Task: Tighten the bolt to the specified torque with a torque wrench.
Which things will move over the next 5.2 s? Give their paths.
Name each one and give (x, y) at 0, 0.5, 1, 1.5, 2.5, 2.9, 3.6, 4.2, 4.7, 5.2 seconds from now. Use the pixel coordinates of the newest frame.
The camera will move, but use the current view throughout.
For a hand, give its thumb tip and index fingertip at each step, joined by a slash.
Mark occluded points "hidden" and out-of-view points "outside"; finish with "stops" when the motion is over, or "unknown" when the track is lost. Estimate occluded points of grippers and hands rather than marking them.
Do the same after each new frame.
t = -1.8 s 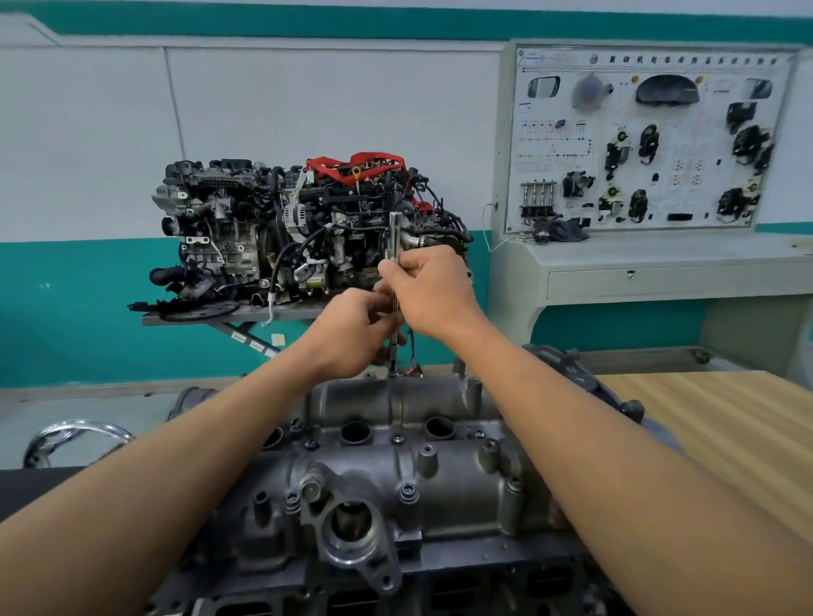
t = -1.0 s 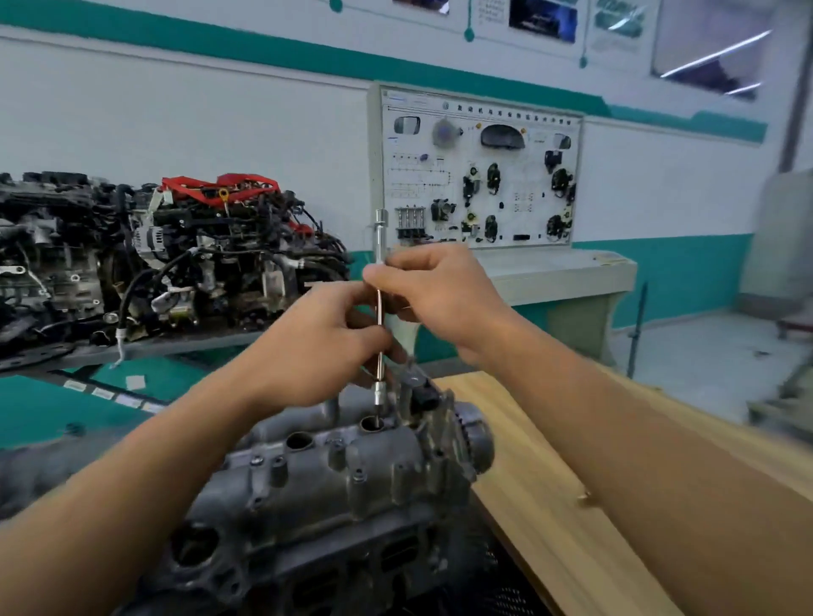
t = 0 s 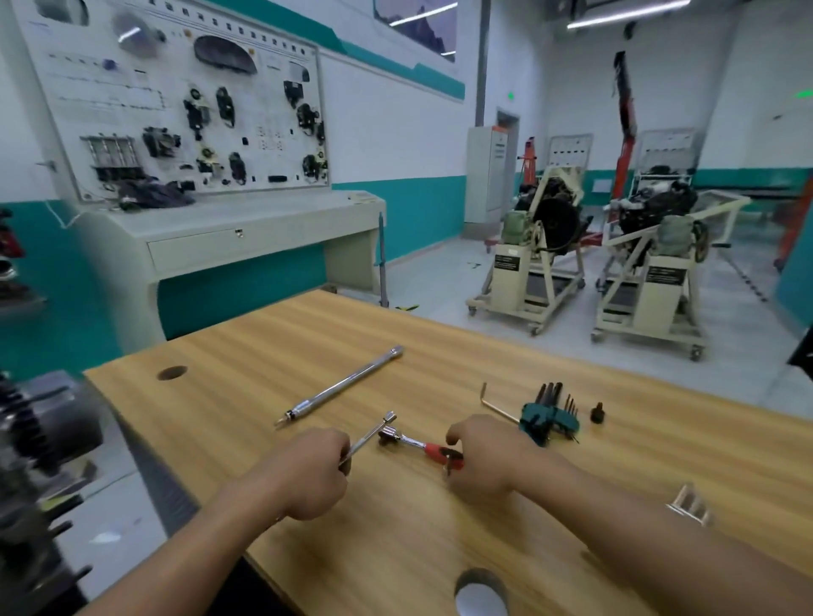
red-handled ratchet wrench: (429, 450) (428, 449) (388, 351) (26, 220) outside outside outside outside outside outside
thin chrome extension bar: (348, 455) (328, 464) (240, 417) outside outside outside outside outside outside outside
long bit socket: (288, 515) (265, 541) (211, 518) outside outside outside outside outside outside outside
left hand: (334, 471)/(344, 475) (323, 478)/(343, 462) (266, 355)/(256, 409) outside unknown
right hand: (446, 467)/(450, 449) (442, 461)/(438, 453) (407, 365)/(398, 373) (94, 256)/(56, 271) outside outside outside outside outside unknown

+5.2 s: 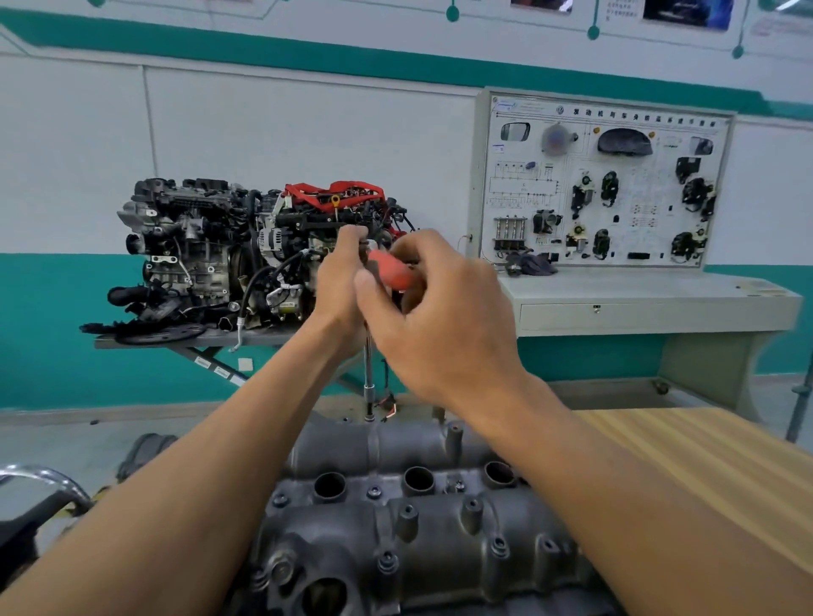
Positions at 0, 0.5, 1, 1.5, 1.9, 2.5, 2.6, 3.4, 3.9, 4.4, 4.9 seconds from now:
red-handled ratchet wrench: (385, 264) (373, 236) (358, 243) (349, 241) (358, 248) (370, 251) (366, 248) (342, 245) (354, 232) (267, 228) (271, 238)
thin chrome extension bar: (368, 324) (296, 311) (296, 318) (289, 318) (299, 320) (303, 321) (297, 319) (287, 320) (287, 311) (187, 307) (198, 317)
long bit socket: (368, 400) (290, 395) (291, 400) (286, 399) (289, 400) (291, 403) (289, 401) (286, 401) (287, 392) (184, 394) (196, 402)
left hand: (364, 231)/(368, 263) (312, 215)/(289, 258) (308, 225)/(291, 275) (303, 224)/(288, 270) (321, 217)/(306, 270) (317, 230)/(307, 268) (309, 230)/(297, 268) (297, 223)/(284, 271) (298, 213)/(282, 264) (203, 201)/(182, 248) (206, 216)/(191, 267)
right hand: (362, 261)/(380, 262) (390, 234)/(376, 240) (379, 237)/(364, 244) (365, 233)/(350, 241) (374, 242)/(361, 253) (383, 245)/(374, 251) (379, 243)/(371, 249) (359, 235)/(344, 246) (372, 219)/(360, 233) (288, 218)/(276, 228) (290, 230)/(288, 238)

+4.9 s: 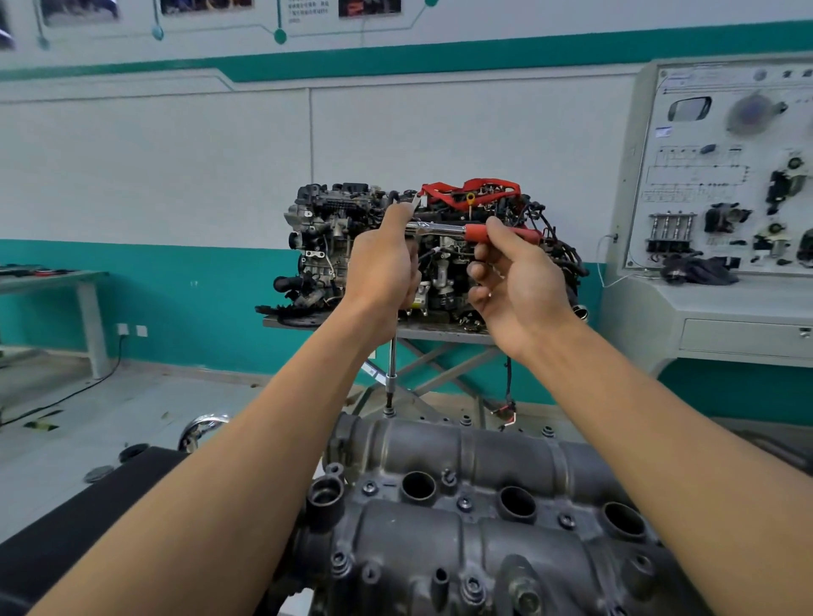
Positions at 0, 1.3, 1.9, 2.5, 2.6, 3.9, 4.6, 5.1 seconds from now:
red-handled ratchet wrench: (466, 232) (473, 232) (490, 235) (477, 251) (470, 258) (496, 279) (473, 268) (660, 251)
thin chrome extension bar: (395, 309) (397, 310) (386, 337) (329, 402) (327, 407) (350, 407) (341, 404) (464, 411)
long bit socket: (390, 390) (389, 391) (378, 460) (317, 573) (315, 575) (328, 571) (328, 567) (448, 599)
left hand: (407, 210)/(398, 260) (407, 212)/(398, 255) (413, 202)/(376, 256) (364, 209)/(312, 294) (363, 218)/(313, 309) (384, 229)/(339, 306) (378, 229)/(342, 317) (505, 200)/(466, 299)
right hand: (483, 224)/(477, 233) (491, 224)/(504, 233) (518, 224)/(507, 239) (520, 241)/(488, 254) (510, 245)/(495, 266) (527, 281)/(629, 335) (514, 262)/(541, 282) (702, 238)/(730, 262)

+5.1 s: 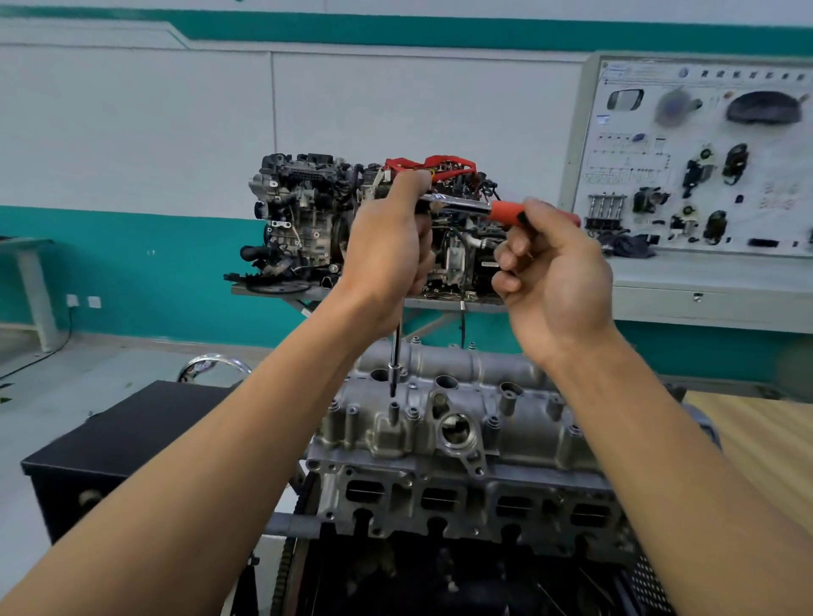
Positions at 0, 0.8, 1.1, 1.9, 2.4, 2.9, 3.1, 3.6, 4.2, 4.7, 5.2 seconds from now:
red-handled ratchet wrench: (493, 211) (503, 232) (521, 239) (518, 252) (606, 221) (628, 247) (620, 246) (592, 239) (611, 252) (603, 244) (622, 259)
thin chrome extension bar: (403, 292) (438, 310) (432, 308) (429, 314) (502, 295) (524, 317) (521, 317) (530, 320) (517, 321) stops
long bit socket: (394, 378) (422, 395) (420, 395) (421, 398) (484, 386) (513, 404) (510, 403) (517, 407) (509, 407) stops
left hand: (425, 183)/(401, 231) (480, 205)/(471, 284) (460, 202)/(443, 257) (444, 213)/(434, 270) (529, 189)/(518, 245) (553, 218)/(538, 268) (546, 215)/(533, 266) (561, 220)/(545, 269) (537, 220)/(530, 265) (543, 221)/(530, 272) (550, 222)/(536, 268)
right hand: (519, 206)/(521, 217) (511, 225)/(506, 227) (535, 236)/(546, 247) (538, 256)/(552, 264) (634, 219)/(629, 224) (659, 247)/(649, 249) (651, 242)/(642, 250) (600, 219)/(595, 236) (672, 236)/(687, 278) (628, 227)/(630, 250) (674, 249)/(707, 296)

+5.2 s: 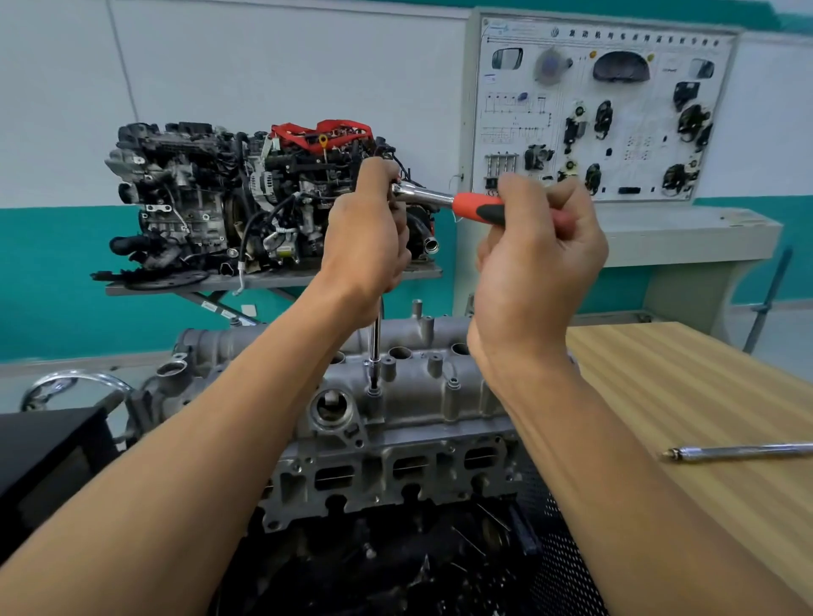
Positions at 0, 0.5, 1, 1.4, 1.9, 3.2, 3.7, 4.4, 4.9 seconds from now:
red-handled ratchet wrench: (457, 203) (460, 202) (471, 205) (528, 162) (560, 187) (557, 205) (576, 193) (783, 236) outside
thin chrome extension bar: (380, 282) (377, 283) (380, 283) (430, 252) (467, 269) (467, 279) (478, 272) (751, 365) outside
long bit socket: (373, 372) (376, 358) (393, 363) (440, 336) (513, 339) (502, 333) (530, 320) outside hidden
left hand: (393, 171)/(380, 222) (391, 170)/(376, 219) (399, 173)/(371, 232) (451, 131)/(430, 188) (489, 163)/(474, 216) (485, 170)/(476, 214) (498, 166)/(491, 217) (711, 251)/(711, 291) outside
right hand: (500, 188)/(525, 232) (486, 184)/(506, 210) (498, 190)/(510, 214) (559, 144)/(583, 175) (594, 168)/(614, 194) (612, 179)/(611, 221) (613, 172)/(633, 207) (808, 447)/(777, 461) outside

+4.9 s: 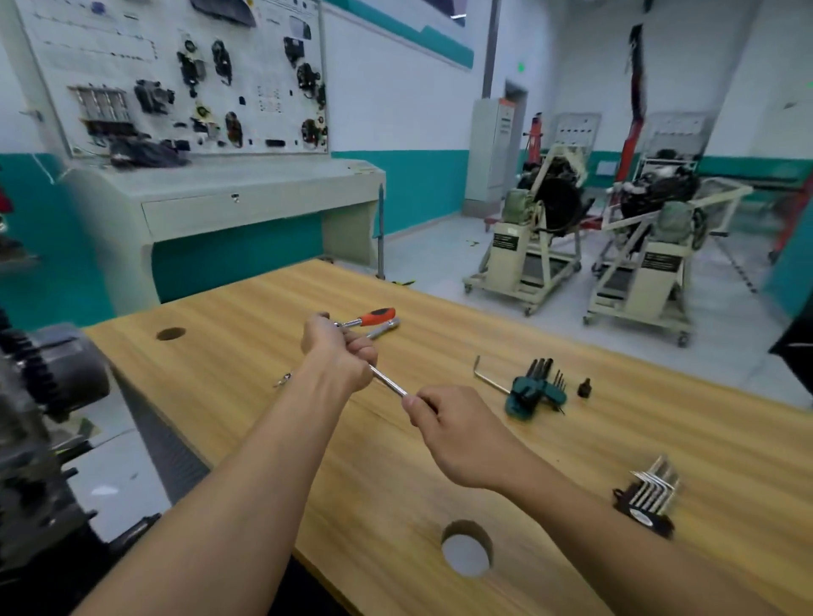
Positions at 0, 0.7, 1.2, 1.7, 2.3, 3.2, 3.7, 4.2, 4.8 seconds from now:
red-handled ratchet wrench: (361, 320) (347, 304) (354, 301) (237, 208) outside hidden outside outside outside
thin chrome extension bar: (370, 367) (353, 370) (365, 363) (282, 282) outside outside outside outside outside
short bit socket: (436, 427) (436, 427) (402, 386) (354, 328) (118, 327) outside outside outside outside
left hand: (336, 313)/(334, 336) (329, 292)/(324, 324) (337, 286)/(334, 318) (202, 201)/(209, 241) outside unknown
right hand: (402, 392)/(422, 432) (476, 422)/(477, 427) (443, 413)/(445, 422) (357, 329)/(341, 327) (143, 324)/(100, 333) outside outside outside outside

